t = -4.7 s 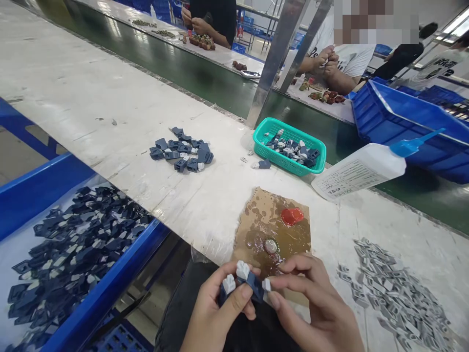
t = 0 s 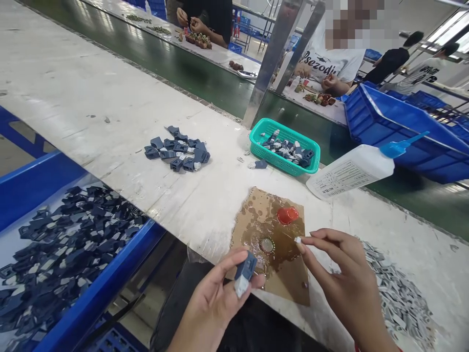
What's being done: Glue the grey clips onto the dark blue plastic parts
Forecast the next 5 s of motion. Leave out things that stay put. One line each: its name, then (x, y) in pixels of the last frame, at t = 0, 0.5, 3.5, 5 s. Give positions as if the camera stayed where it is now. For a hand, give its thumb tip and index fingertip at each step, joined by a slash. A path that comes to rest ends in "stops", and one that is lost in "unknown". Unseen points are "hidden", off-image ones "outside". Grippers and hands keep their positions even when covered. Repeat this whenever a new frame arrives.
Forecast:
dark blue plastic part with grey tip: (245, 272) (249, 290) hidden hidden
small grey clip: (298, 241) (274, 282) hidden hidden
left hand: (243, 284)/(243, 256) (253, 288)/(257, 276) (175, 169)/(170, 155) unknown
right hand: (304, 248)/(302, 240) (286, 284)/(279, 278) (347, 303)/(346, 301) (288, 232)/(286, 235)

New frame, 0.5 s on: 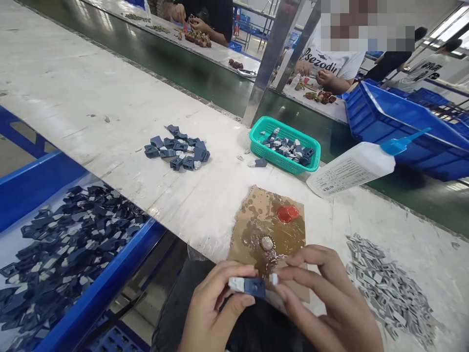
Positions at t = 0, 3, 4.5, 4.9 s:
dark blue plastic part with grey tip: hidden (167, 163) hidden (218, 287)
left hand: (253, 285)/(257, 274) (175, 167)/(170, 154) unknown
right hand: (286, 281)/(279, 275) (348, 300)/(346, 298) (288, 230)/(286, 233) (289, 232)/(287, 234)

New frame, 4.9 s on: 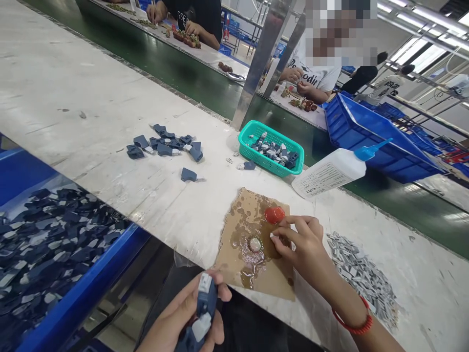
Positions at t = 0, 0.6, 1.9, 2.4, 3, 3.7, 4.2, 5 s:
dark blue plastic part with grey tip: (206, 295) (223, 291) hidden hidden hidden hidden hidden hidden
dark blue plastic part with grey tip: (195, 334) (207, 338) hidden hidden (217, 286) (215, 299) (198, 289) (194, 278)
small grey clip: hidden hidden hidden hidden hidden (305, 271) (277, 234) (279, 231)
left hand: (210, 284)/(220, 273) (225, 293)/(233, 279) unknown

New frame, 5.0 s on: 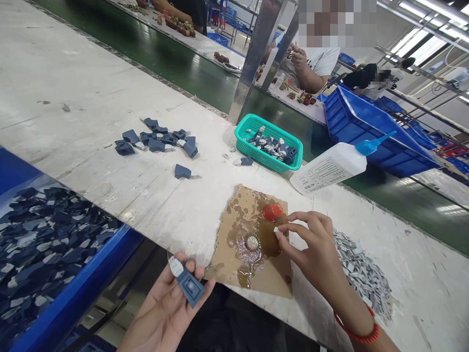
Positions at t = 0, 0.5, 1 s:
dark blue plastic part with grey tip: (187, 283) (214, 289) (228, 289)
small grey clip: (276, 230) (276, 231) (253, 285)
left hand: (184, 280)/(177, 257) (213, 282)/(207, 261) (227, 290)/(223, 272)
right hand: (280, 231)/(278, 232) (280, 233)/(279, 232) (261, 285)/(260, 284)

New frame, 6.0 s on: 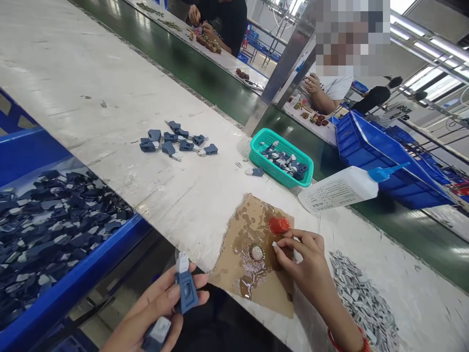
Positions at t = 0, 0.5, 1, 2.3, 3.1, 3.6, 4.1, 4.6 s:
dark blue plastic part with grey tip: (186, 286) (203, 287) (234, 293) hidden hidden hidden hidden hidden
dark blue plastic part with grey tip: (157, 334) (180, 334) (221, 327) hidden (145, 259) (187, 284) (188, 282) (179, 275)
small grey clip: (275, 244) (277, 243) (279, 274) hidden hidden hidden hidden hidden
small grey clip: hidden hidden hidden hidden hidden hidden (310, 274) (279, 245)
left hand: (190, 283)/(191, 264) (214, 289)/(207, 266) (238, 293)/(233, 272) unknown
right hand: (277, 246)/(277, 248) (284, 246)/(285, 246) (282, 275)/(282, 273) (315, 309)/(300, 287) unknown

